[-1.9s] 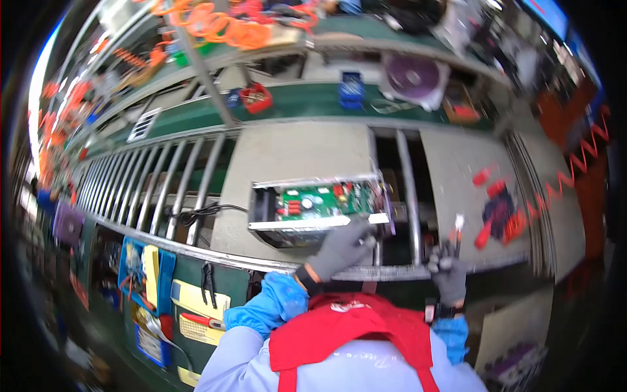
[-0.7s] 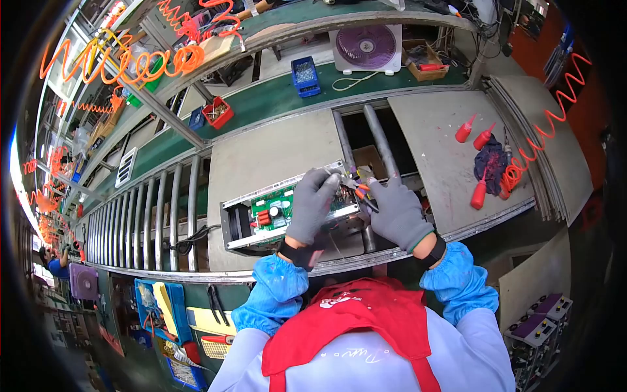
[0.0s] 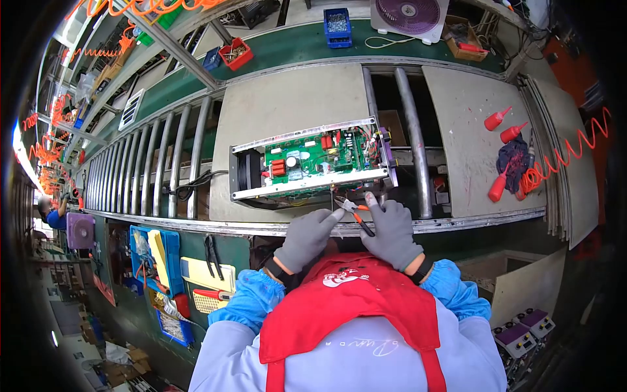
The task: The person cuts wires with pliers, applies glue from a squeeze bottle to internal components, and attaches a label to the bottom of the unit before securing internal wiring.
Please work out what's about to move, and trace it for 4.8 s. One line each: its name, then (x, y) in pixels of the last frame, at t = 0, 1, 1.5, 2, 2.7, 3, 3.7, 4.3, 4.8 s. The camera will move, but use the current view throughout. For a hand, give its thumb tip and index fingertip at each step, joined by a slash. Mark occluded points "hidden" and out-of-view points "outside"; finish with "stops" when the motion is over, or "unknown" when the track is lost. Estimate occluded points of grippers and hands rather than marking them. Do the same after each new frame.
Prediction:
open metal electronic unit with power cord: (312, 164) (312, 164) (312, 164) (312, 164) (312, 164) (312, 164) (317, 202) (331, 190) (328, 180)
orange-and-black cutting pliers: (357, 214) (364, 228) (349, 211) (347, 208) (374, 236) (396, 208) (403, 215) (401, 230) (382, 224)
left hand: (329, 225)/(342, 209) (329, 221)/(334, 216) (354, 223)/(360, 219) (351, 223)/(358, 224) (222, 220)/(227, 221) (181, 208)/(186, 208) (235, 211)/(230, 212) (278, 239)/(271, 238) (298, 211)/(291, 209)
right hand: (366, 231)/(369, 195) (370, 235)/(356, 239) (363, 211)/(339, 220) (359, 209)/(336, 216) (392, 248)/(375, 244) (402, 227)/(391, 207) (392, 226)/(401, 198) (402, 239)/(404, 217) (384, 243)/(392, 213)

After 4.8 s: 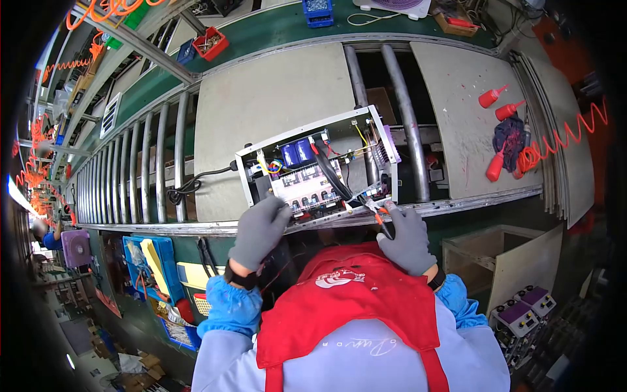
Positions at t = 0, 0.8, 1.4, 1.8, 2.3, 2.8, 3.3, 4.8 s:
orange-and-black cutting pliers: (381, 218) (369, 201) (275, 166) (271, 165) (439, 157) (475, 156) stops
left hand: (290, 211)/(283, 209) (317, 191)/(317, 183) (253, 150)/(258, 148) (252, 150)/(257, 148) (127, 195)/(121, 197) (256, 199)/(249, 206) (265, 197)/(258, 201) (244, 166)/(241, 158)
right hand: (383, 236)/(390, 203) (377, 220)/(372, 189) (289, 185)/(288, 152) (287, 180)/(283, 158) (434, 176)/(439, 163) (452, 139)/(457, 134) (280, 188)/(280, 177) (257, 160)/(259, 159)

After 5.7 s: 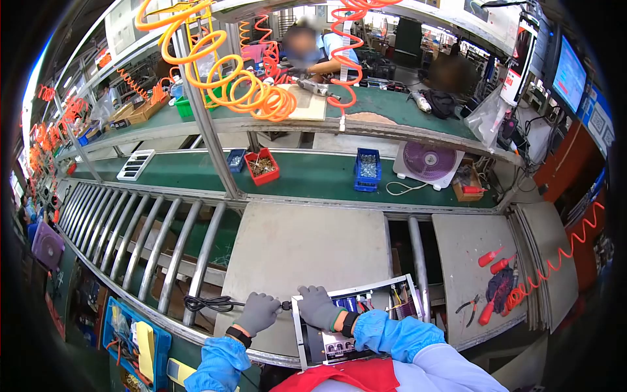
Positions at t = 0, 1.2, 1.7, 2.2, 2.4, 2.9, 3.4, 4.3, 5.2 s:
open metal electronic unit with power cord: (359, 318) (356, 321) (358, 320) (357, 319) (357, 320) (346, 321) (347, 323) (347, 318) (345, 315)
black pliers: (212, 369) (212, 369) (212, 369) (212, 369) (212, 369) (212, 369) (212, 359) (292, 320) (289, 308)
left hand: (279, 310)/(276, 308) (291, 312)/(288, 302) (289, 310)/(287, 301) (288, 311)/(285, 301) (291, 308)/(288, 302) (290, 310)/(288, 303) (216, 370)/(212, 368) (292, 326)/(286, 324) (291, 319)/(288, 312)

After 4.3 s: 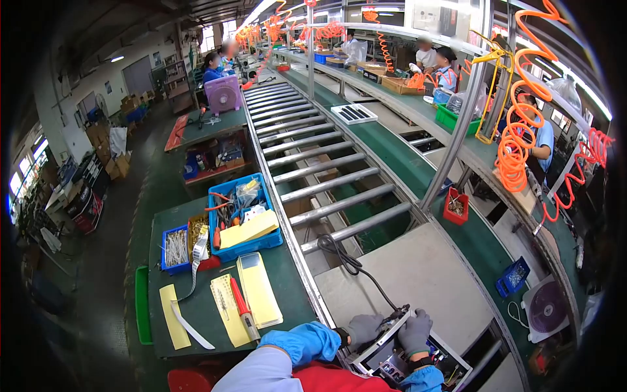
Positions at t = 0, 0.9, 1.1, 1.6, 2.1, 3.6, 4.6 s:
open metal electronic unit with power cord: (409, 360) (413, 355) (413, 353) (411, 349) (414, 347) (417, 355) (418, 351)
black pliers: (384, 324) (395, 314) (381, 324) (382, 323) (383, 322) (394, 314) (380, 323)
left hand: (382, 327)/(378, 322) (390, 323)/(391, 316) (388, 326)/(385, 329) (391, 324)/(386, 327) (393, 324)/(387, 324) (399, 318)/(396, 313) (393, 325)/(386, 323)

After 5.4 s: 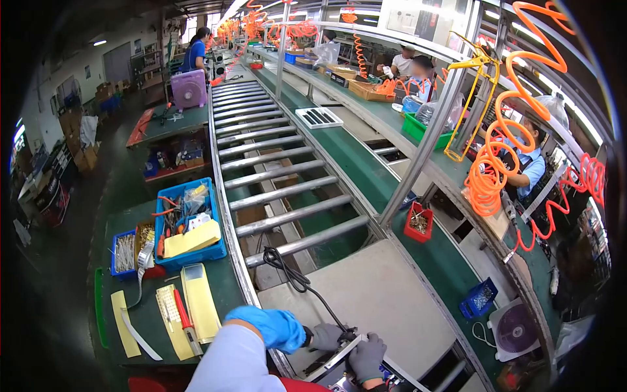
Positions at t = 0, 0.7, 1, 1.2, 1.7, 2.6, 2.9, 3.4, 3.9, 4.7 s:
black pliers: (344, 337) (323, 349) (322, 345) (324, 349) (328, 344) (350, 333) (328, 346) (325, 347) (325, 347) (236, 306)
left hand: (341, 346)/(342, 339) (344, 348)/(336, 348) (338, 347)/(333, 345) (346, 347)/(337, 350) (340, 346)/(335, 347) (351, 336)/(351, 333) (341, 346)/(337, 347) (336, 345)/(334, 344) (341, 343)/(337, 341) (237, 313)/(233, 296)
right hand: (354, 350)/(358, 347) (356, 349)/(359, 346) (357, 349)/(360, 347) (356, 349)/(359, 345) (359, 347)/(361, 345) (360, 346)/(363, 344) (360, 346)/(362, 344) (361, 346)/(363, 344) (361, 345)/(363, 343) (371, 359)/(374, 353)

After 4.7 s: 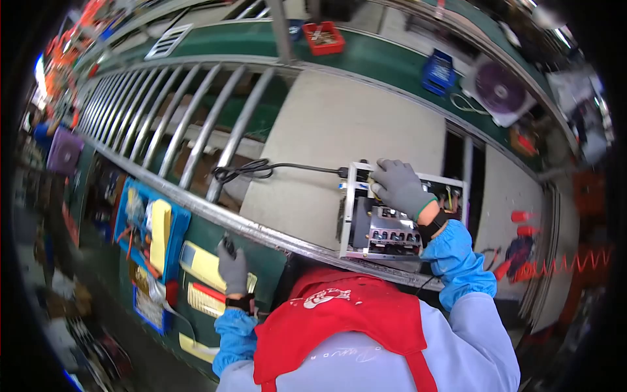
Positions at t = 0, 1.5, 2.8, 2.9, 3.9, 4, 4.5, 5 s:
open metal electronic unit with power cord: (402, 216) (389, 209) (397, 217) stops
black pliers: (229, 247) (248, 265) stops
red glue squeeze bottle: (501, 270) (530, 271) (495, 204) (493, 203) (498, 201) (498, 202) (501, 203) (511, 225)
left hand: (239, 250)/(223, 240) (345, 213)/(325, 206) (358, 216)/(342, 213) stops
right hand: (378, 187)/(376, 178) (533, 277)/(528, 268) (460, 219)/(468, 203) (459, 219)/(467, 203) (461, 215)/(469, 200) (463, 217)/(470, 201) (467, 218)/(476, 203) (482, 233)/(497, 220)

